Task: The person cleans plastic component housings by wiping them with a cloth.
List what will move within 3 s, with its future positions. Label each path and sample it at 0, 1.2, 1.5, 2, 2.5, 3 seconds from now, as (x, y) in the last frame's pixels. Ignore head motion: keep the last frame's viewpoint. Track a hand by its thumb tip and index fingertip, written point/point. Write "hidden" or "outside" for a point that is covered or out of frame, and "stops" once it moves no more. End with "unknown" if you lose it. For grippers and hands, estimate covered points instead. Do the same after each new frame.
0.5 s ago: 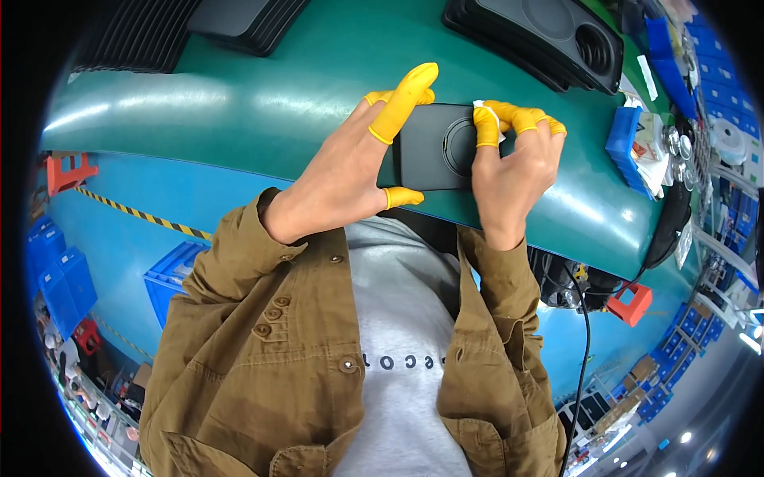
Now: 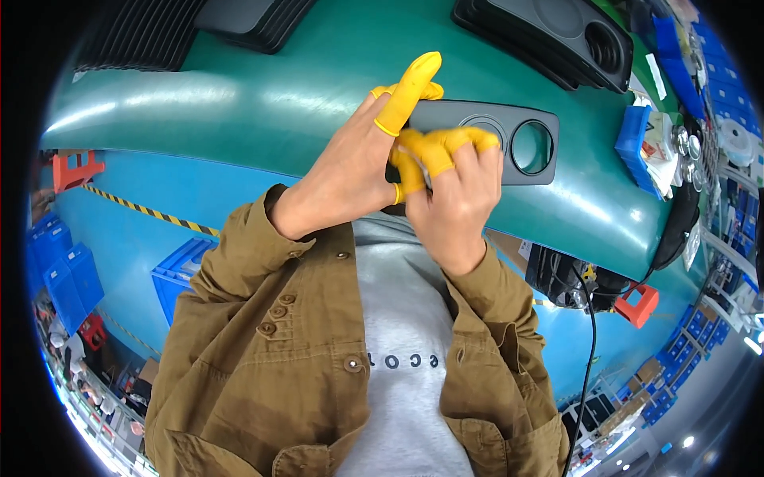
small white cloth: (400, 149) (499, 158) (476, 169) (488, 164) stops
left hand: (421, 187)/(431, 60) (410, 184)/(461, 136) (411, 185)/(462, 136) unknown
right hand: (411, 156)/(414, 143) (491, 168)/(509, 162) (481, 176)/(495, 166) (494, 175)/(495, 160) (491, 180)/(490, 165) (491, 177)/(496, 164)

